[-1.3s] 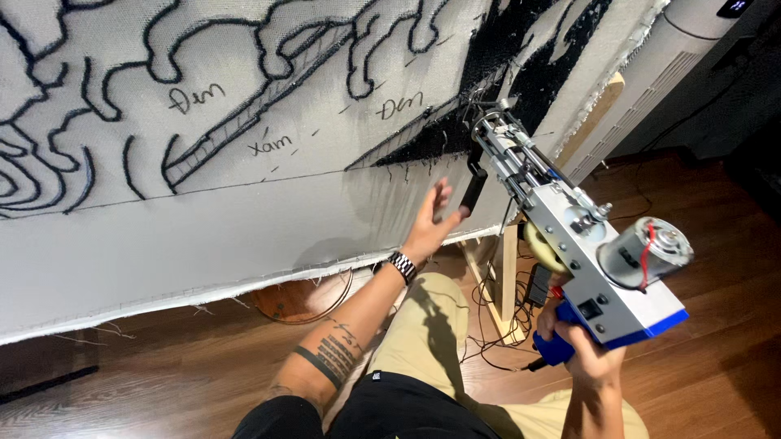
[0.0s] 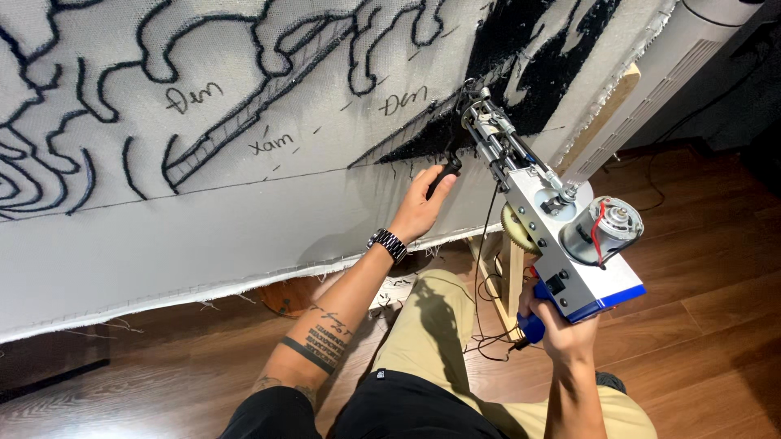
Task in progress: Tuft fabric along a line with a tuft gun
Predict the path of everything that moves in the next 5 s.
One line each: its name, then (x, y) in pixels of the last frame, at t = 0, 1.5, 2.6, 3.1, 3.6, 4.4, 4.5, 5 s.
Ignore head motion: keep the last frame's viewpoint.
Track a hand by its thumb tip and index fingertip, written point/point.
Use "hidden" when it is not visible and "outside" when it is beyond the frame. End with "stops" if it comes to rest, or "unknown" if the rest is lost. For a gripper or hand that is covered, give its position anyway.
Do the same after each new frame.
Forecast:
silver and blue tufting gun: (552, 219) (546, 181) (537, 172) (547, 160) (566, 149) (579, 169) (586, 179) (625, 216)
left hand: (450, 177)/(448, 169) (431, 147)/(421, 138) (423, 131)/(409, 121) (427, 116)/(413, 107) (433, 107)/(419, 97) (444, 133)/(426, 119) (445, 145)/(422, 133) (557, 238)/(565, 262)
right hand: (532, 298)/(533, 271) (516, 247)/(517, 246) (521, 252)/(512, 236) (529, 239)/(522, 227) (541, 233)/(538, 250) (549, 250)/(549, 267) (555, 256)/(556, 274) (590, 290)/(594, 302)

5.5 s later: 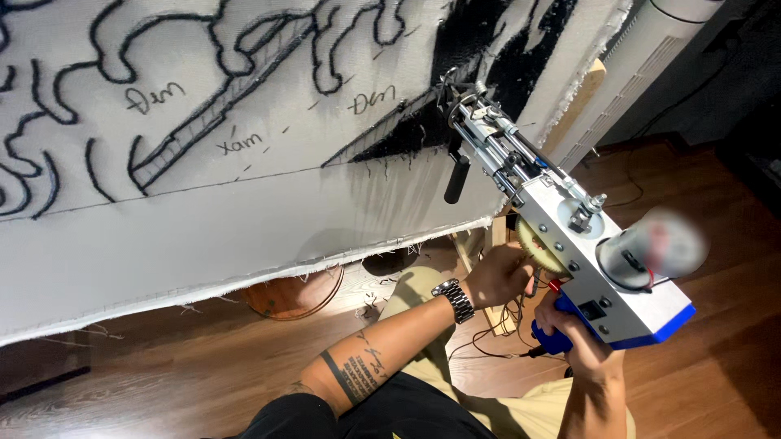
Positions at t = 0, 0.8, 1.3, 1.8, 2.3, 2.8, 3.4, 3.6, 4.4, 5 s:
silver and blue tufting gun: (574, 232) (547, 222) (531, 211) (530, 211) (527, 209) (525, 207) (527, 208) (528, 208) (516, 191) (506, 176)
left hand: (531, 260)/(528, 292) (527, 263)/(514, 250) (447, 196)/(443, 178) (445, 195)/(442, 181) (443, 196)/(440, 180) (441, 195)/(438, 179) (441, 198)/(439, 181) (441, 198)/(438, 181) (433, 188)/(434, 170) (419, 159)/(412, 155)
right hand: (549, 302)/(552, 319) (533, 300)/(533, 287) (513, 290)/(517, 267) (516, 291)/(515, 264) (517, 292)/(514, 263) (515, 290)/(516, 260) (518, 294)/(516, 264) (518, 293)/(516, 264) (507, 270)/(505, 262) (485, 243)/(482, 248)

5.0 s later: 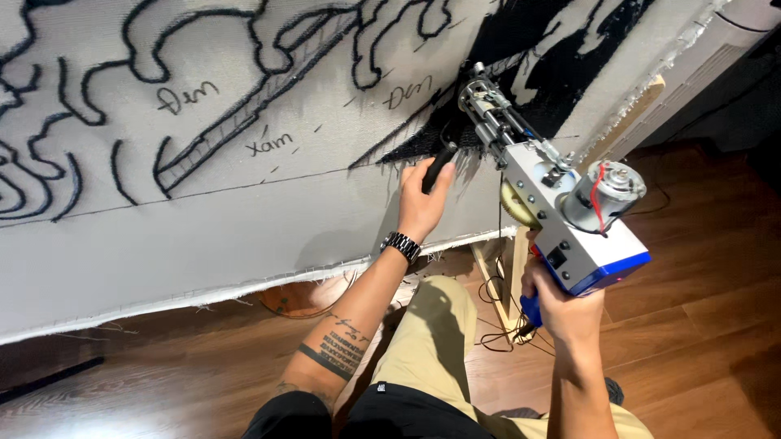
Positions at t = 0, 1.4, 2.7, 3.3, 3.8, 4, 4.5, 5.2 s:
silver and blue tufting gun: (549, 193) (540, 191) (562, 172) (581, 156) (591, 169) (620, 208) (671, 248) (631, 264)
left hand: (450, 169)/(442, 164) (436, 162)/(428, 162) (442, 138)/(433, 142) (445, 125)/(436, 130) (454, 136)/(443, 139) (477, 178)/(468, 165) (576, 250)/(590, 257) (560, 290)/(576, 295)
right hand: (528, 266)/(525, 272) (527, 276)/(518, 261) (541, 259)/(533, 276) (554, 255)/(548, 241) (569, 264)/(569, 269) (598, 298)/(606, 285) (641, 339)/(639, 354) (611, 353)/(607, 352)

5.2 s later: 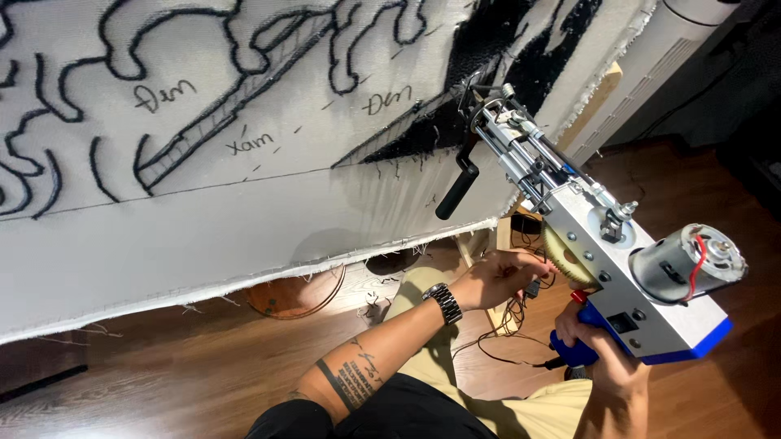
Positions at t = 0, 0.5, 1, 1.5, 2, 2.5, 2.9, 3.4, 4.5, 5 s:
silver and blue tufting gun: (598, 238) (586, 230) (565, 227) (550, 219) (540, 208) (522, 182) (519, 178) (529, 165) (562, 159) (620, 211)
left hand: (536, 269)/(551, 274) (533, 276)/(547, 273) (454, 205)/(437, 184) (446, 197)/(453, 197) (439, 190)/(446, 191) (427, 161)/(425, 159) (421, 156)/(418, 155) (421, 147)/(417, 145) (436, 134)/(431, 133) (503, 206)/(497, 194)
right hand: (580, 322)/(577, 322) (572, 315)/(571, 288) (554, 305)/(551, 283) (539, 303)/(538, 273) (531, 292)/(531, 262) (507, 254)/(505, 270) (506, 256)/(499, 266) (511, 249)/(505, 243) (541, 243)/(538, 243) (599, 306)/(601, 301)

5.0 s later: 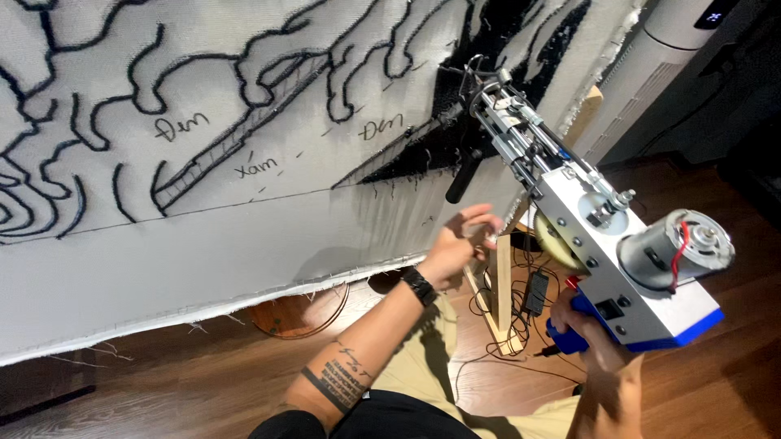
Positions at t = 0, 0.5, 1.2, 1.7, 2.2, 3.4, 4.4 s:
silver and blue tufting gun: (588, 222) (607, 256) (592, 251) (589, 256) (582, 259) (531, 238) (521, 229)
left hand: (490, 221)/(485, 210) (560, 284)/(570, 293) (553, 297)/(561, 303) (434, 228)/(441, 220) (445, 140)/(451, 135) (429, 191)/(408, 214) (423, 186)/(413, 216)
right hand: (574, 311)/(575, 307) (587, 345)/(583, 342) (573, 342)/(570, 344) (584, 351)/(570, 315) (577, 351)/(558, 314) (520, 315)/(524, 294) (512, 308)/(505, 296)

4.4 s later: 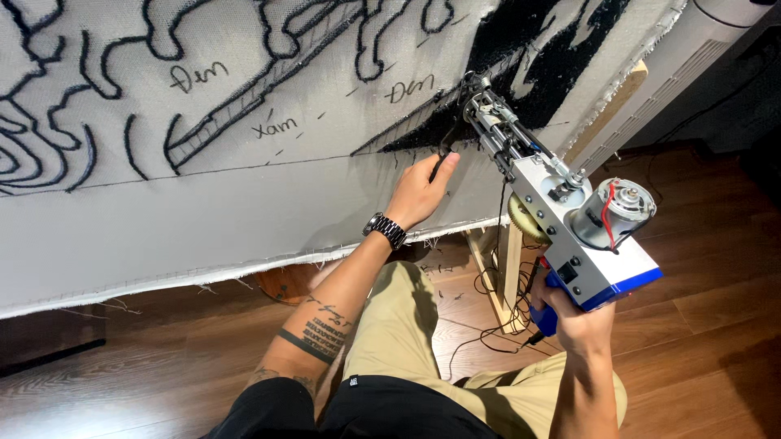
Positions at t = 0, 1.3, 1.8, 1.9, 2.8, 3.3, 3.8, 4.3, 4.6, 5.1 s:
silver and blue tufting gun: (555, 205) (554, 200) (536, 168) (534, 167) (532, 167) (536, 159) (548, 146) (558, 133) (565, 125) (612, 188)
left hand: (452, 154)/(438, 186) (450, 152)/(429, 180) (444, 127)/(422, 148) (439, 129)/(416, 138) (430, 121)/(412, 122) (429, 112)/(410, 113) (433, 101)/(412, 101) (437, 85)/(416, 88) (444, 84)/(420, 84) (525, 153)/(511, 155)
right hand: (539, 286)/(534, 272) (540, 281)/(545, 278) (523, 250)/(519, 241) (521, 247)/(517, 234) (516, 245)/(508, 225) (520, 241)/(514, 239) (528, 229)/(522, 234) (539, 220)/(535, 214) (544, 216)/(540, 223) (591, 273)/(593, 255)

